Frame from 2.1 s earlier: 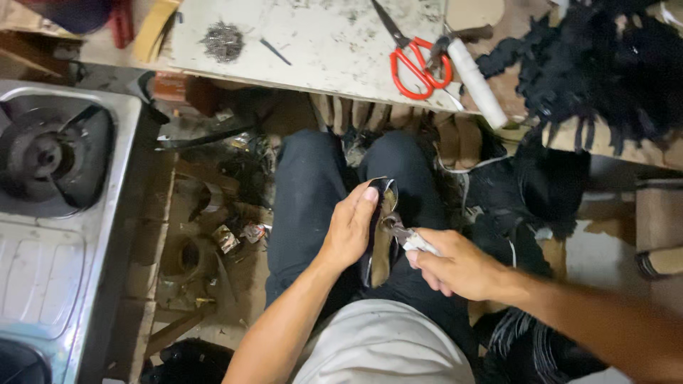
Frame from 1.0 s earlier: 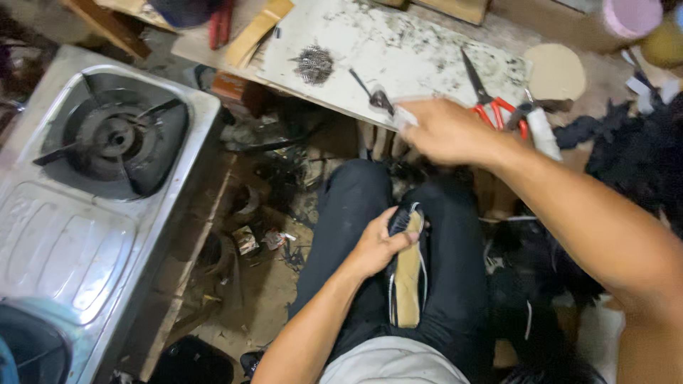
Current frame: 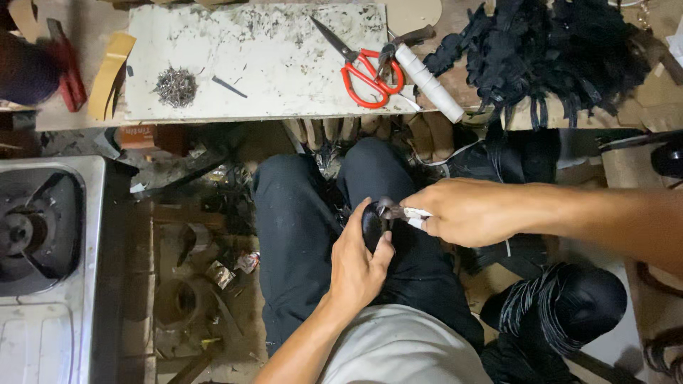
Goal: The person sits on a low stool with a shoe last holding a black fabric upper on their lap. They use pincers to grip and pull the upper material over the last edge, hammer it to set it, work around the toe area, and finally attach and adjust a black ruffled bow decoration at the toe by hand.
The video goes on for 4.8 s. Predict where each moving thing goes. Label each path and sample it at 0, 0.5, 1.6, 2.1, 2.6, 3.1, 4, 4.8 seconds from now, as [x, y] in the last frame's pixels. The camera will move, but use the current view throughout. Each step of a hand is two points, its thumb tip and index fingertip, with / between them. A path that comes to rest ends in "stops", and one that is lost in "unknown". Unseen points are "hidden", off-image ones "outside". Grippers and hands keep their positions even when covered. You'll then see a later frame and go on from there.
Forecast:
shoe last with black fabric upper: [374, 233] [343, 223] [334, 207] [315, 202] [325, 199] [326, 201] [324, 203] [329, 208]
pincers with white-wrapped handles: [411, 215] [382, 220] [378, 212] [353, 210] [355, 206] [352, 211] [350, 231] [349, 249]
left hand: [386, 236]/[367, 200] [360, 218]/[335, 184] [341, 215]/[328, 173] [301, 209]/[305, 173] [313, 204]/[313, 174] [314, 208]/[311, 180] [310, 218]/[302, 190] [315, 235]/[309, 204]
right hand: [435, 227]/[423, 225] [393, 235]/[375, 197] [397, 232]/[353, 201] [364, 216]/[335, 185] [374, 211]/[347, 178] [370, 221]/[349, 185] [360, 247]/[339, 210] [354, 259]/[344, 226]

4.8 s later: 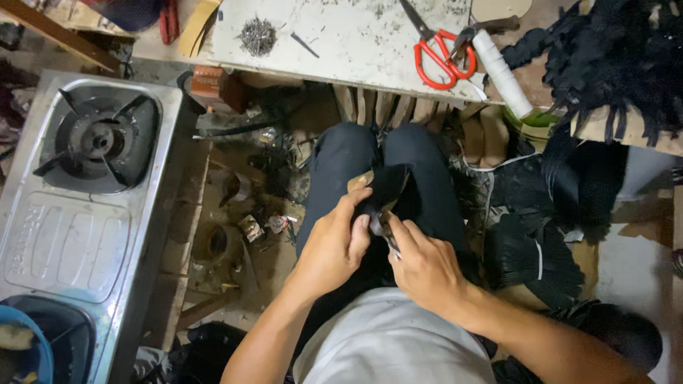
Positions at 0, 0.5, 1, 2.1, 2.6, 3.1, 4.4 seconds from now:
shoe last with black fabric upper: [382, 194] [380, 200] [378, 206] [364, 200] [358, 247] [381, 218] [387, 236]
pincers with white-wrapped handles: [390, 240] [392, 254] [389, 261] [371, 239] [381, 301] [393, 282] [393, 282]
hammer with white-wrapped handle: [495, 63] [495, 63] [495, 63] [495, 63] [495, 63] [488, 67] [540, 244]
left hand: [363, 217]/[363, 185] [365, 233]/[367, 203] [366, 236]/[365, 209] [339, 221]/[338, 209] [338, 236]/[345, 224] [401, 164]/[399, 154] [387, 155]/[410, 180]
right hand: [393, 250]/[391, 216] [387, 268]/[382, 249] [391, 270]/[388, 244] [363, 246]/[374, 249] [394, 294]/[391, 267] [482, 84]/[493, 54] [501, 254]/[522, 228]

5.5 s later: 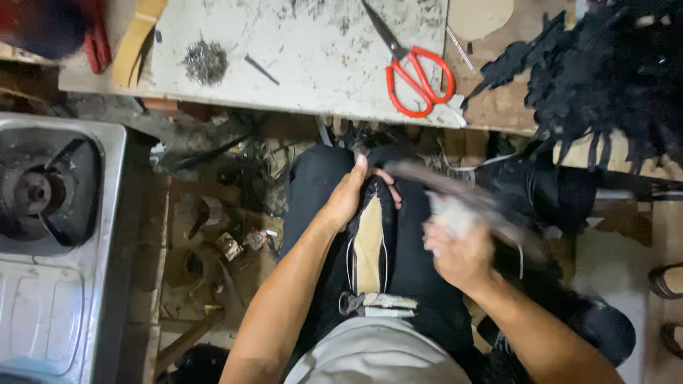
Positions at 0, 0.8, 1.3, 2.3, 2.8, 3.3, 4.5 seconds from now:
shoe last with black fabric upper: [369, 235] [369, 236] [369, 234] [362, 217] [362, 217] [362, 217] [373, 212]
hammer with white-wrapped handle: [457, 213] [448, 217] [430, 220] [465, 71] stops
right hand: [436, 228]/[437, 218] [430, 233]/[435, 207] [422, 241]/[433, 229] [403, 177]/[406, 150] [400, 186]/[402, 162] [384, 248]/[384, 227] [392, 273]/[412, 236]

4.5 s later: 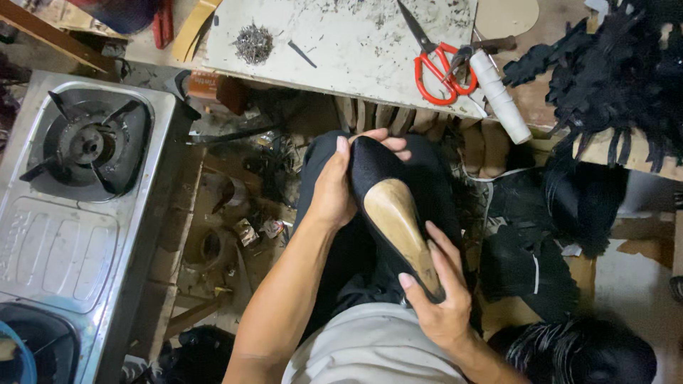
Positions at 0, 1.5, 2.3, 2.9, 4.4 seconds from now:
shoe last with black fabric upper: [394, 215] [402, 248] [368, 223] [387, 239] [407, 253]
pincers with white-wrapped handles: [389, 290] [389, 290] [389, 290] [452, 300] [454, 240]
left hand: [341, 136]/[385, 130] [408, 263]/[413, 202] [354, 165]/[357, 142] [381, 196]/[378, 172] [415, 227]/[410, 189]
right hand: [408, 278]/[430, 242] [409, 258]/[410, 215] [425, 307]/[431, 287] [446, 309]/[447, 289] [450, 253]/[439, 222]

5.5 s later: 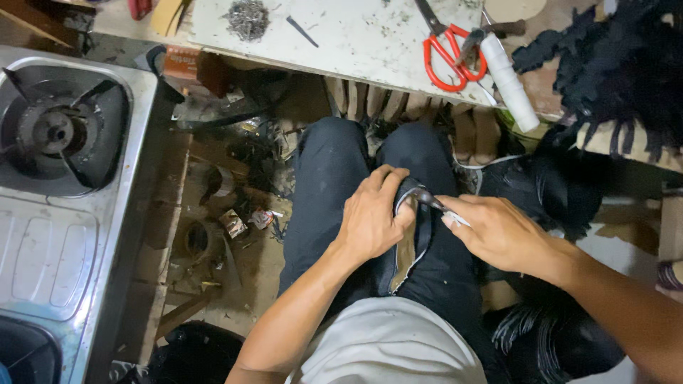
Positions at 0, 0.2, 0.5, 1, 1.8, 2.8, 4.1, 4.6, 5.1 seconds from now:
shoe last with black fabric upper: [407, 237] [409, 234] [392, 228] [399, 225] [402, 239] [378, 187] [393, 174] [402, 172] [401, 182]
pincers with white-wrapped handles: [446, 211] [453, 204] [426, 188] [304, 29] [442, 228] [426, 231] [399, 228] [410, 211] [422, 219]
left hand: [408, 207]/[404, 172] [410, 206]/[409, 171] [382, 190]/[382, 161] [392, 186]/[390, 159] [401, 221]/[392, 179] [340, 207]/[335, 183] [375, 196]/[381, 163] [386, 190]/[391, 155] [380, 202]/[392, 164]
right hand: [449, 222]/[435, 198] [463, 219]/[442, 192] [446, 202]/[418, 178] [339, 41]/[329, 36] [440, 236]/[426, 241] [418, 242]/[413, 230] [393, 230]/[387, 218] [400, 220]/[400, 209] [409, 225]/[409, 221]

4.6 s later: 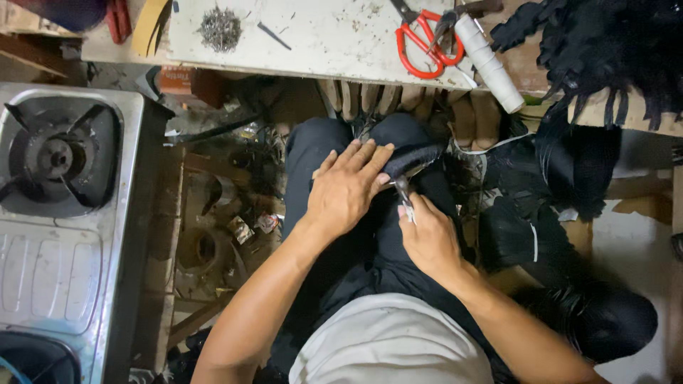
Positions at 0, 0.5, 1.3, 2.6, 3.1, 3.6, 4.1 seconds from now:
shoe last with black fabric upper: [397, 163] [397, 174] [387, 183] [375, 171] [409, 119] [367, 149] [376, 154]
pincers with white-wrapped handles: [407, 203] [415, 210] [429, 210] [424, 180] [469, 200] [392, 208] [398, 198]
left hand: [383, 183]/[385, 148] [378, 196]/[385, 157] [385, 186]/[386, 142] [330, 196]/[336, 165] [402, 133]/[383, 104] [346, 185]/[341, 146] [355, 193]/[365, 157]
right hand: [401, 213]/[401, 201] [411, 217]/[411, 212] [412, 205]/[413, 202] [422, 190]/[426, 193] [453, 200]/[443, 184] [391, 215]/[381, 210] [397, 208]/[394, 189]

